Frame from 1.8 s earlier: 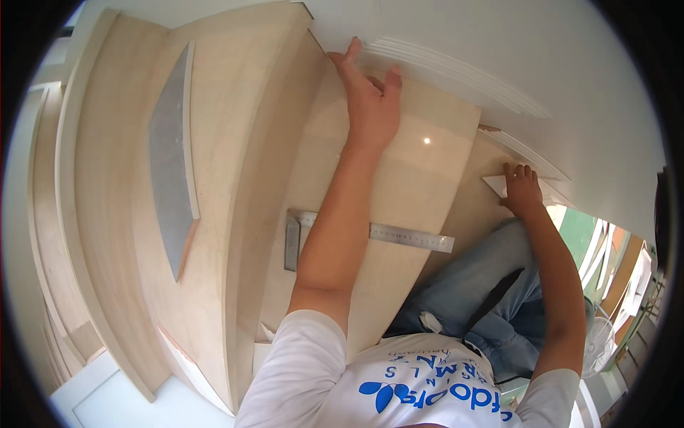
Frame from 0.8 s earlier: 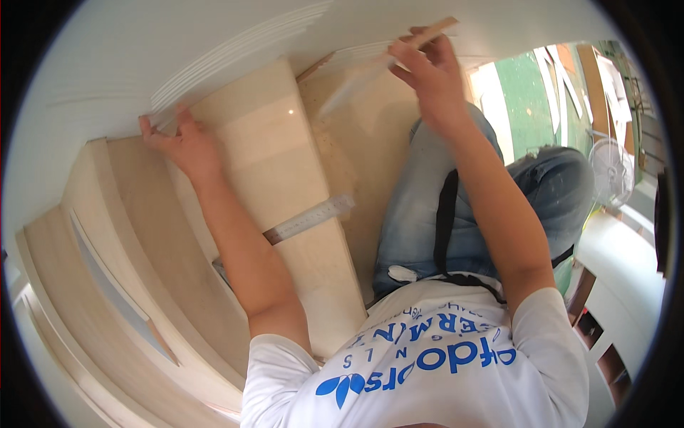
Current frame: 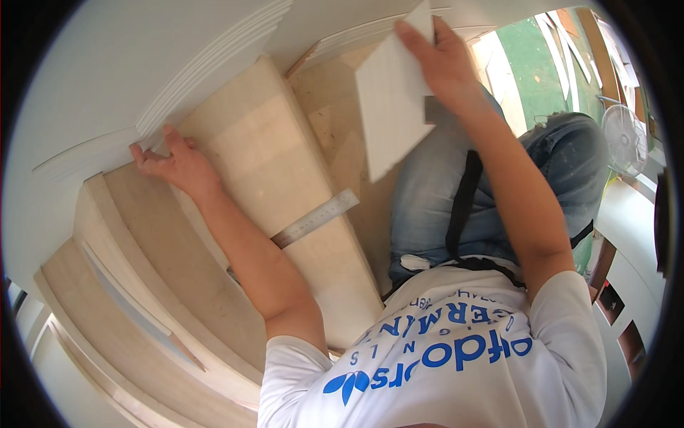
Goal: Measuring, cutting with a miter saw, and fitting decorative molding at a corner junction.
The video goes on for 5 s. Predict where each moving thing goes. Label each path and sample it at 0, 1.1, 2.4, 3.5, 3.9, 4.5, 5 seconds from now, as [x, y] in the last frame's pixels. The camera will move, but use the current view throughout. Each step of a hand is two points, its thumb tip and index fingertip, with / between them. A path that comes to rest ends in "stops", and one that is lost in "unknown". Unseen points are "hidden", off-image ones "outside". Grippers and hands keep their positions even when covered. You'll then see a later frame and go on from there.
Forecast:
short notched white molding piece: [395, 94] [480, 157] [303, 44] [300, 50] [296, 49] [294, 43] [298, 43]
right hand: [393, 28]/[400, 28] [516, 156]/[511, 130] [313, 62]/[324, 46] [324, 55]/[331, 40] [318, 49]/[334, 30] [266, 71]/[324, 46] [291, 61]/[333, 34]

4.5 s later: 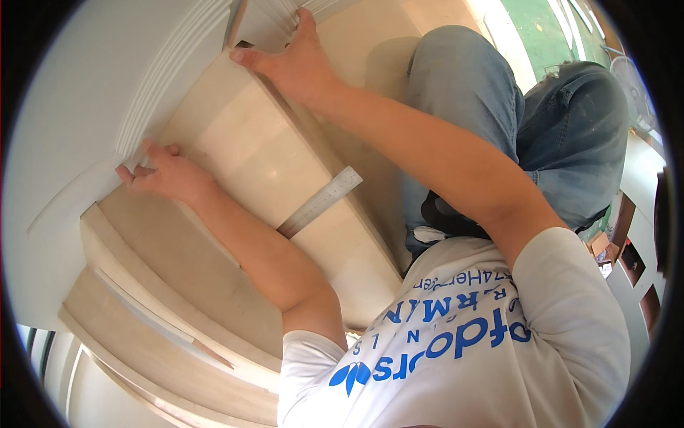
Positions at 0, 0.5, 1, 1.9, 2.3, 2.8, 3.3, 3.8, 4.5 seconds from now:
short notched white molding piece: [263, 24] [264, 22] [277, 26] [268, 33] [268, 37] [268, 41] [256, 35] [254, 28] [255, 13]
right hand: [237, 59]/[297, 20] [259, 44]/[302, 5] [288, 16]/outside [275, 47]/outside [268, 63]/outside [273, 64]/outside [260, 54]/outside [258, 50]/outside [234, 34]/outside

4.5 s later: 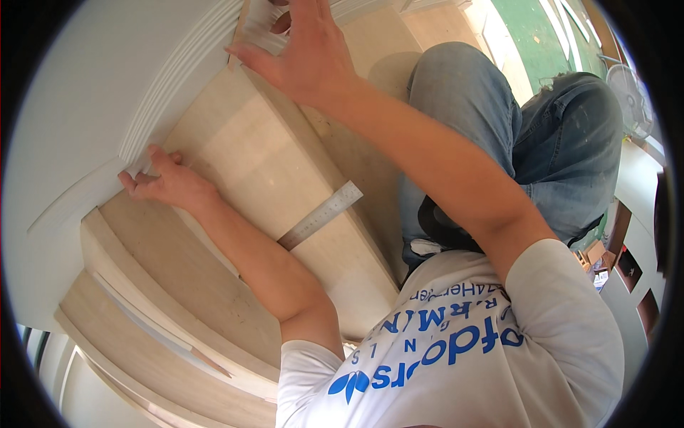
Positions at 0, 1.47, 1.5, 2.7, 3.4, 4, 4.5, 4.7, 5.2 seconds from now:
short notched white molding piece: [262, 26] [262, 20] [262, 21] [257, 35] [266, 32] [260, 38] [270, 37] [267, 40] [270, 24]
left hand: [154, 146]/[124, 174] [155, 145]/[125, 170] [155, 145]/[126, 170] [155, 145]/[124, 174] [163, 136]/[130, 169] [166, 127]/[133, 164] [170, 121]/[141, 162] [172, 120]/[141, 160] [172, 126]/[141, 162]
right hand: [241, 46]/outside [246, 42]/outside [248, 41]/outside [263, 68]/[291, 68] [275, 9]/[293, 0] outside outside outside [260, 46]/outside

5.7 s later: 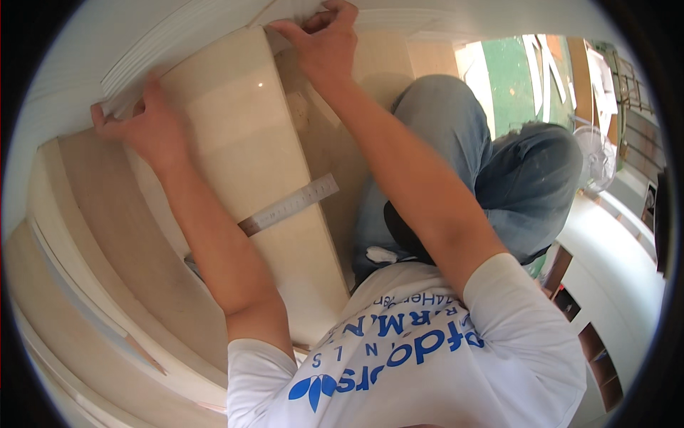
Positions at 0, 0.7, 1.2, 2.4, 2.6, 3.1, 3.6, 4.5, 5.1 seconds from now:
short notched white molding piece: [286, 15] [276, 15] [271, 12] [273, 6] [272, 5] [282, 8] [299, 2] hidden hidden
left hand: [157, 72]/[101, 109] [152, 78]/[95, 111] stops
right hand: [295, 22]/[307, 21] [273, 59]/[288, 62] [273, 53]/[283, 59] [278, 36]/[285, 53] [285, 29]/[288, 53] [271, 44]/[282, 51] [255, 23]/[276, 33] [252, 25]/outside [287, 2]/outside

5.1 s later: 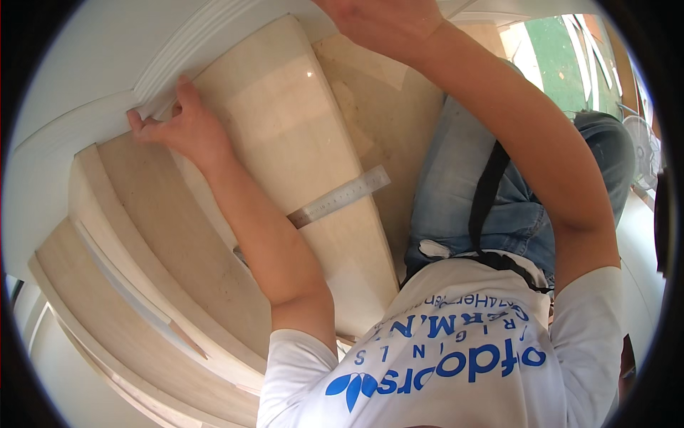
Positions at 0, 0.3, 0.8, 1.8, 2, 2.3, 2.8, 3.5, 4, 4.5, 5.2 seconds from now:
left hand: [186, 78]/[134, 113] [183, 79]/[133, 113] [182, 80]/[131, 115] [179, 109]/[145, 117] [178, 112]/[148, 120] [193, 92]/[158, 108] [211, 65]/[165, 95] [219, 56]/[169, 88] [215, 51]/[171, 83] [202, 62]/[164, 94] [224, 43]/[166, 74]
right hand: outside [261, 41]/[228, 19] [249, 43]/[224, 16] [248, 45]/[225, 24] [265, 31]/[230, 5] [275, 7]/outside outside [79, 103]/[65, 128] [86, 99]/[84, 111] [90, 99]/[87, 112] [94, 92]/[93, 98]

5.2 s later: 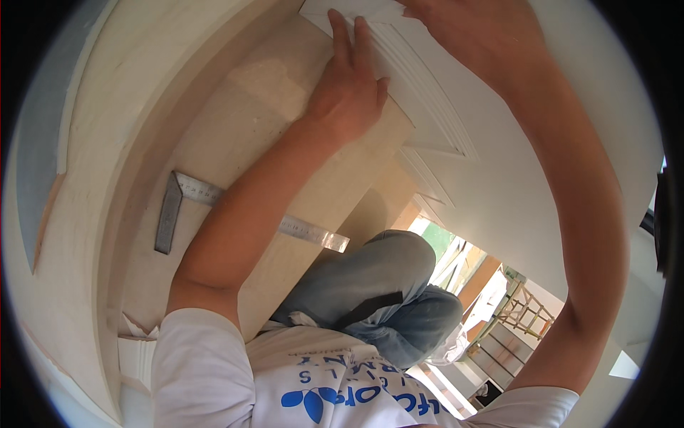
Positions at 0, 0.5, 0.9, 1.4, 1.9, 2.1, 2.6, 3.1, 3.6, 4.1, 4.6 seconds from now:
short notched white molding piece: [430, 171] [430, 171] [430, 171] [430, 171] [430, 171] [430, 171] [434, 135] [437, 136] [439, 140] [436, 141] [460, 172]
left hand: [383, 81]/[354, 26] [376, 94]/[363, 34] [378, 89]/[379, 33] [364, 91]/[363, 36] [353, 80]/[354, 16] [344, 75]/[327, 9] [345, 70]/outside [345, 66]/outside [345, 63]/outside [349, 66]/outside [343, 63]/outside
right hand: outside outside outside [438, 45]/[420, 3] [428, 178]/[425, 172] [420, 164]/[416, 163] [416, 168]/[419, 162] [423, 161]/[420, 157] [428, 160]/[426, 157] [427, 162]/[428, 157] [467, 177]/[456, 166]

